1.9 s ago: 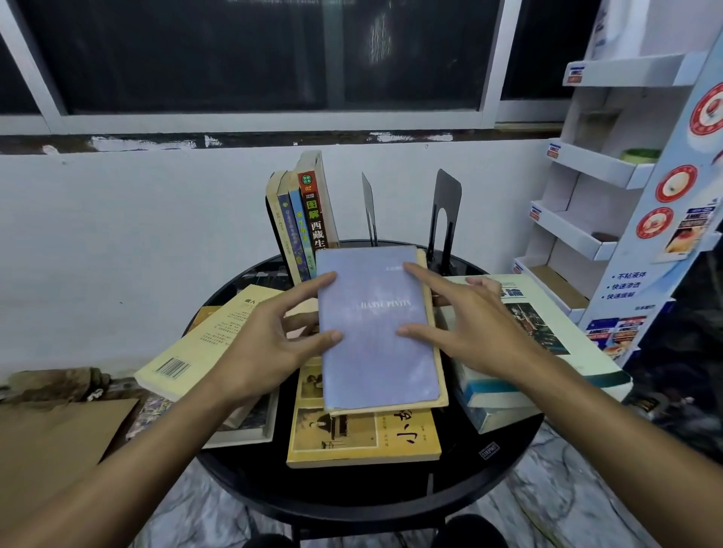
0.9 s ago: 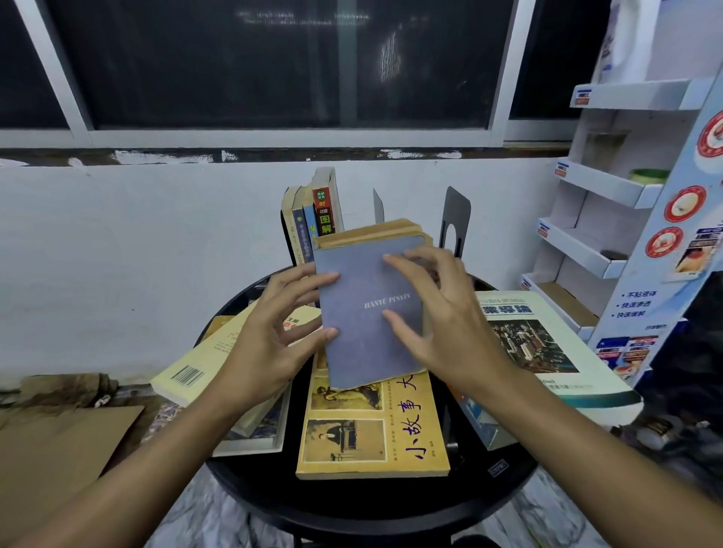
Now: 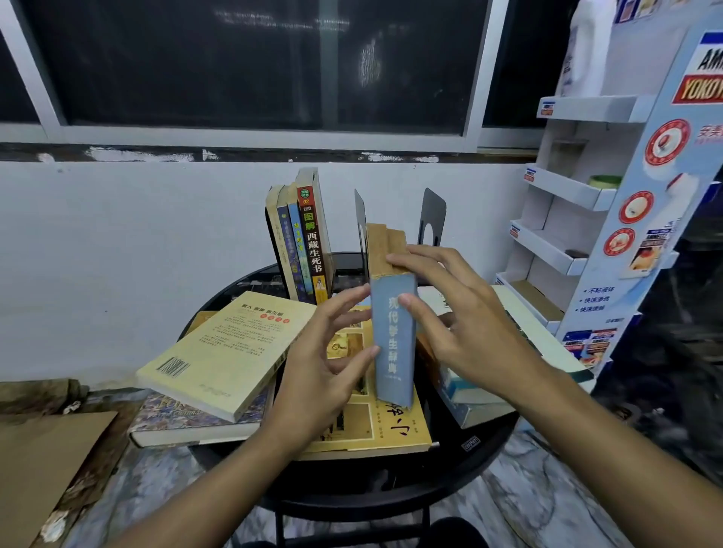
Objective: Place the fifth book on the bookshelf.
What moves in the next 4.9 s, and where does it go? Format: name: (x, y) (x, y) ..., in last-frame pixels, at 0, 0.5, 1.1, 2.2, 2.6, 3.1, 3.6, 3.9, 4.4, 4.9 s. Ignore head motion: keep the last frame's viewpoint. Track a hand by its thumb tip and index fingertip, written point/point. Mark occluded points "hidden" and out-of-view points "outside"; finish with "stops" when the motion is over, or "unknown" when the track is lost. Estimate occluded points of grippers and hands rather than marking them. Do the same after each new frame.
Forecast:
small thick lavender-blue dictionary: (391, 320) (429, 319) (435, 262) (315, 198) (307, 203) (312, 218) (317, 222) (315, 223) (315, 226) (291, 231)
left hand: (378, 349)/(367, 289) (423, 349)/(403, 299) (390, 300)/(387, 262) (311, 213)/(309, 177) (309, 213)/(305, 176) (311, 213)/(309, 178) (309, 213)/(307, 177) (310, 214)/(308, 178) (310, 214)/(307, 178) (296, 226)/(296, 184)
right hand: (406, 295)/(391, 259) (416, 283)/(422, 228) (416, 245)/(421, 201) (330, 202)/(338, 170) (326, 209)/(335, 180) (323, 222)/(331, 194) (326, 243)/(329, 202) (329, 244)/(322, 205) (327, 244)/(320, 207) (325, 240)/(323, 191)

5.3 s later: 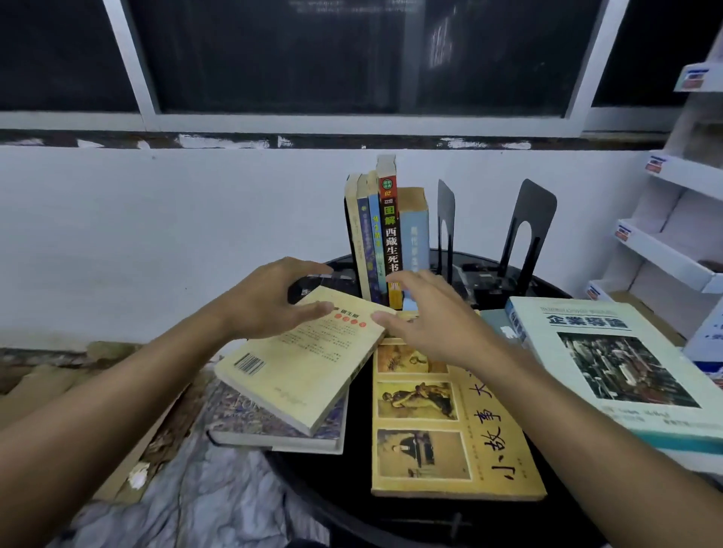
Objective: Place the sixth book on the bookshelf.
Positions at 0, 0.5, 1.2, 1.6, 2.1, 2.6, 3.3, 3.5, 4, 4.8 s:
cream paperback with barcode: (308, 355) (307, 358) (304, 340) (334, 297) (436, 254) (485, 244) (469, 220) (460, 217) (438, 224) (435, 235)
left hand: (333, 302)/(334, 266) (323, 342)/(318, 308) (324, 341)/(313, 286) (355, 311)/(345, 237) (432, 270)/(421, 180) (422, 240)/(434, 195) (409, 232)/(413, 201) stops
right hand: (373, 311)/(385, 269) (350, 349)/(376, 310) (343, 332)/(375, 275) (379, 260)/(398, 215) (455, 202)/(479, 145) (497, 201)/(514, 146) (477, 181)/(492, 130) (463, 183)/(477, 135) (439, 220)/(445, 178) (433, 227)/(440, 190)

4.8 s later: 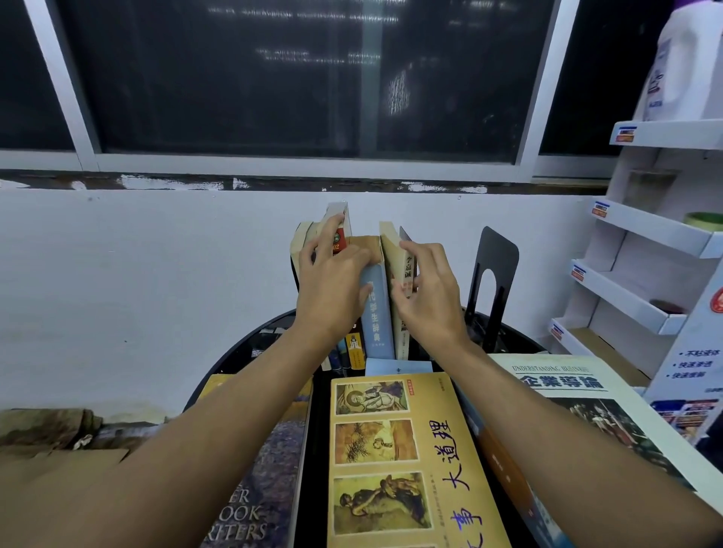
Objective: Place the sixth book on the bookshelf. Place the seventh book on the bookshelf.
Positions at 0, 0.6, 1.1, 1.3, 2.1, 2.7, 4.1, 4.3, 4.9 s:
cream paperback with barcode: (398, 290) (395, 292) (393, 293) (394, 292) (411, 307) stops
yellow illustrated storybook: (409, 475) (409, 475) (409, 475) (409, 475) (409, 475) (410, 487) (398, 372) (409, 389) (449, 438)
left hand: (369, 285)/(372, 259) (369, 288)/(374, 259) (370, 287)/(374, 261) (369, 286)/(373, 259) (361, 411)/(360, 366) (367, 460)/(360, 402) (342, 390)/(347, 333) (352, 404)/(356, 355) (427, 481)/(408, 364)
right hand: (396, 281)/(401, 242) (401, 300)/(390, 243) (397, 297)/(387, 241) (399, 298)/(387, 241) (433, 425)/(430, 362) (440, 470)/(440, 398) (458, 372)/(460, 313) (439, 378)/(455, 307) (422, 407)/(447, 293)

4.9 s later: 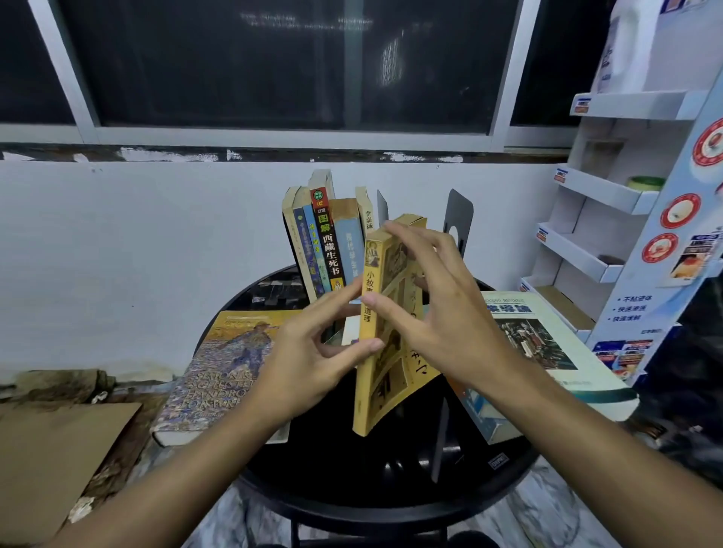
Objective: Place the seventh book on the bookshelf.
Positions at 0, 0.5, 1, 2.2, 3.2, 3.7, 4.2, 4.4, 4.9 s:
yellow illustrated storybook: (394, 323) (416, 331) (429, 310) (413, 217) (395, 228) (390, 228) (395, 227) (409, 223) (409, 223)
left hand: (376, 346)/(364, 270) (419, 374)/(408, 306) (433, 345)/(418, 278) (376, 238)/(370, 186) (378, 238)/(373, 187) (379, 237)/(374, 185) (383, 237)/(374, 189) (389, 232)/(388, 198) (459, 306)/(451, 276)
right hand: (370, 292)/(389, 219) (405, 281)/(423, 225) (431, 239)/(437, 192) (417, 192)/(429, 158) (395, 201)/(397, 175) (389, 222)/(385, 177) (390, 231)/(392, 173) (410, 242)/(405, 193) (512, 314)/(508, 287)

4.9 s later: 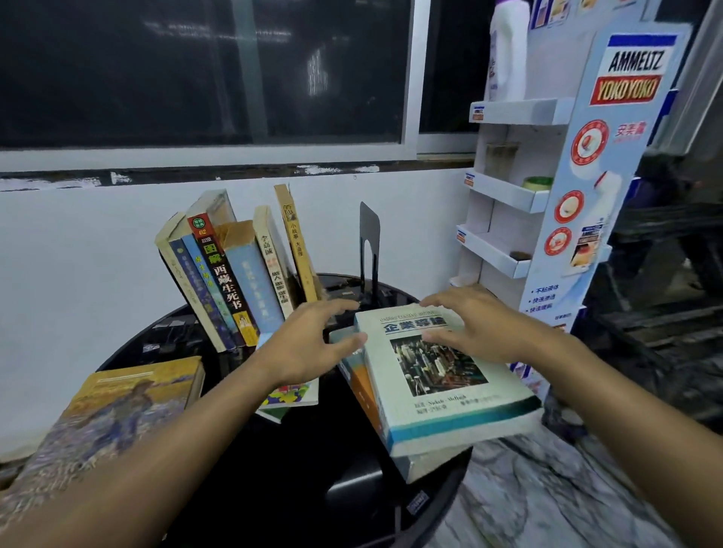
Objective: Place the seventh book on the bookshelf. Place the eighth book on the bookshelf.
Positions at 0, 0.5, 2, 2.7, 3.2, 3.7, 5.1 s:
white and teal business textbook: (443, 369) (441, 371) (412, 289) (411, 295) (420, 303) (419, 299) (326, 248)
left hand: (367, 332)/(360, 299) (392, 353)/(376, 315) (363, 290)/(368, 239) (383, 317)/(370, 255) (429, 362)/(411, 295) (444, 372)/(415, 302) (288, 237)/(287, 190)
right hand: (423, 333)/(419, 302) (444, 345)/(447, 314) (445, 272)/(455, 230) (385, 281)/(404, 201) (420, 280)/(427, 212) (423, 257)/(435, 205) (320, 215)/(330, 183)

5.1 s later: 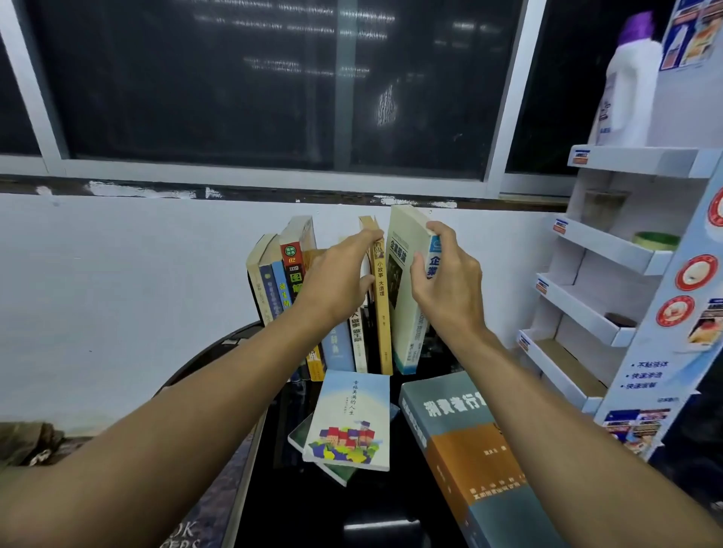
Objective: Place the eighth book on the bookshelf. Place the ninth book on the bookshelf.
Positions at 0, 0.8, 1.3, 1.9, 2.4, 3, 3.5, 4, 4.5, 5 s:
white and teal business textbook: (411, 289) (400, 295) (397, 299) (394, 302) (419, 304) stops
thick grey-green and orange textbook: (480, 463) (480, 463) (480, 463) (480, 463) (480, 463) (480, 463) (491, 452) (503, 444) (480, 371) (466, 368)
left hand: (376, 275)/(382, 226) (368, 268)/(384, 228) (378, 266)/(383, 227) (375, 267)/(380, 230) (398, 304)/(389, 240) (455, 440)/(435, 386) (475, 459)/(444, 403) (486, 449)/(443, 371) (456, 398)/(449, 311) (452, 410)/(417, 320)
right hand: (414, 256)/(429, 224) (399, 266)/(411, 236) (400, 290)/(396, 237) (395, 287)/(388, 237) (415, 312)/(416, 248) (502, 418)/(498, 370) (515, 439)/(509, 394) (535, 435)/(532, 372) (542, 380)/(555, 313) (513, 382)/(542, 292)

